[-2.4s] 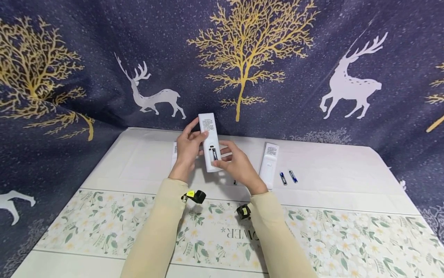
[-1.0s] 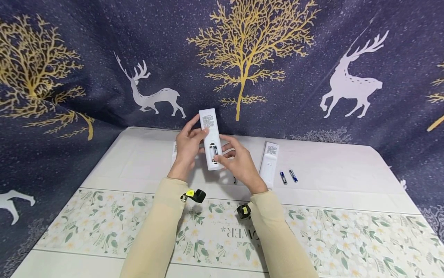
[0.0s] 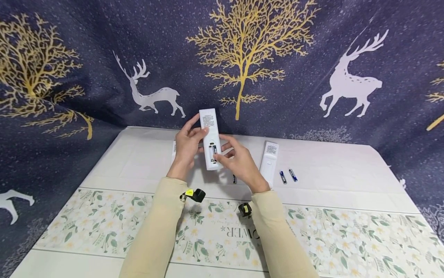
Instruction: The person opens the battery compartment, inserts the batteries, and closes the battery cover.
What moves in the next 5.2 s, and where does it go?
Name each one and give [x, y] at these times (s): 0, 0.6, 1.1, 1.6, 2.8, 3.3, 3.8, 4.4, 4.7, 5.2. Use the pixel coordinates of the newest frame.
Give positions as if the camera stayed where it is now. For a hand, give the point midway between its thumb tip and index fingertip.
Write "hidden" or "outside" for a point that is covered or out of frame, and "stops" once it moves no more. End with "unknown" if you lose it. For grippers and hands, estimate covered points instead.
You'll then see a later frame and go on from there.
blue and silver battery: [234, 179] [234, 179] [234, 179] [235, 177] [231, 176] [232, 167] [232, 159] [228, 152] [226, 151] [220, 151]
right hand: [216, 146] [222, 150] [228, 161] [234, 172] [230, 176] [232, 165] [231, 156] [228, 149] [226, 147] [220, 148]

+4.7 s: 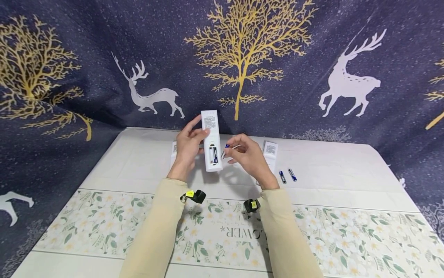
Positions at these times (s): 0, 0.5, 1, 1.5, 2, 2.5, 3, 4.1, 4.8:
blue and silver battery: [216, 155] [216, 157] [217, 160] [217, 158] [219, 158] [219, 160] [220, 163] [217, 155] [217, 155]
blue and silver battery: [225, 151] [219, 151] [214, 154] [213, 155] [214, 156] [215, 157] [216, 160] [214, 156] [214, 156]
right hand: [225, 148] [219, 148] [214, 151] [215, 145] [218, 136] stops

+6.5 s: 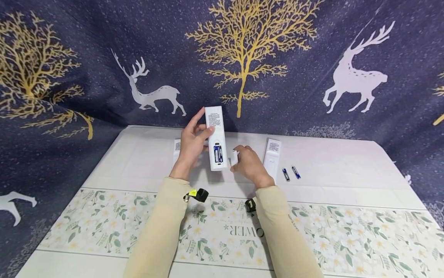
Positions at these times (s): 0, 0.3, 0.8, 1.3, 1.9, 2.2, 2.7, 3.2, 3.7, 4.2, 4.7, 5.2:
white battery cover: [234, 158] [234, 159] [235, 149] [235, 141] [225, 144] [218, 150] [215, 153] [215, 150] [216, 152] [217, 153] [219, 154] [222, 159]
left hand: [207, 117] [207, 117] [205, 117] [205, 117] [205, 116] [205, 116] [204, 116] [204, 115] [206, 114] [207, 115] [209, 116] [214, 123]
right hand: [232, 160] [232, 155] [233, 145] [233, 136] [223, 139] [216, 145] [212, 148] [213, 145] [221, 132] [221, 131] [222, 131] [225, 135]

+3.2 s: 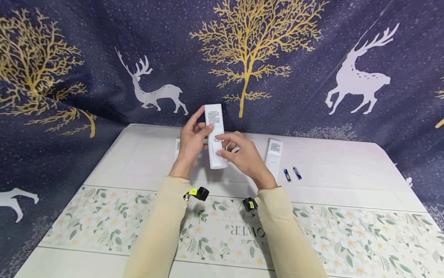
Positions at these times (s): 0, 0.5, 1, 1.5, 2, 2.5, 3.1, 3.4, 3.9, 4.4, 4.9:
white remote control: [216, 136] [217, 136] [219, 137] [221, 137] [224, 143] [227, 152] [230, 160] [230, 162] stops
white battery cover: [218, 150] [219, 152] [220, 153] [222, 154] [224, 158] [226, 166] [228, 173] stops
left hand: [206, 115] [208, 114] [210, 115] [212, 115] [217, 122] [222, 132] [225, 142] [225, 145] [224, 148] stops
right hand: [215, 145] [223, 131] [224, 130] [225, 131] [227, 135] [230, 143] [231, 152] [232, 155] stops

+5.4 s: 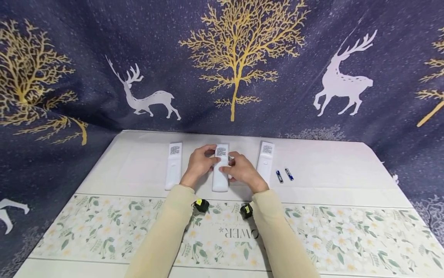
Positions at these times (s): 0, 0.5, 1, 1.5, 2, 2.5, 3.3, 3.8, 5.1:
white remote control: [221, 168] [223, 168] [235, 164] stops
white remote control: [265, 164] [265, 164] [265, 164] [265, 164] [265, 164] [265, 164] [267, 163] [264, 160] [255, 153]
white battery cover: [264, 172] [264, 172] [264, 172] [264, 172] [264, 172] [264, 172] [266, 173] [266, 171] [257, 167]
left hand: [217, 152] [217, 152] [218, 141] [237, 143] [251, 147] [259, 149] [260, 152] [258, 149] [246, 135]
right hand: [224, 161] [225, 161] [229, 155] [246, 154] [267, 154] [273, 158] [269, 163] [266, 161] [254, 162]

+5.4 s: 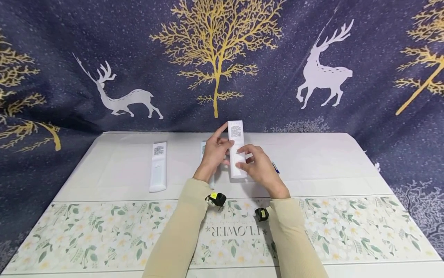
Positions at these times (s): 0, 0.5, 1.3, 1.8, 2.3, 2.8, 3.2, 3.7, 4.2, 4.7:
white battery cover: [238, 163] [238, 163] [237, 160] [235, 159] [235, 158] [242, 155] [251, 155] [250, 165] [251, 169] [251, 170]
right hand: [237, 159] [237, 159] [237, 158] [235, 155] [237, 153] [245, 150] [252, 150] [250, 159] [252, 162] [252, 164]

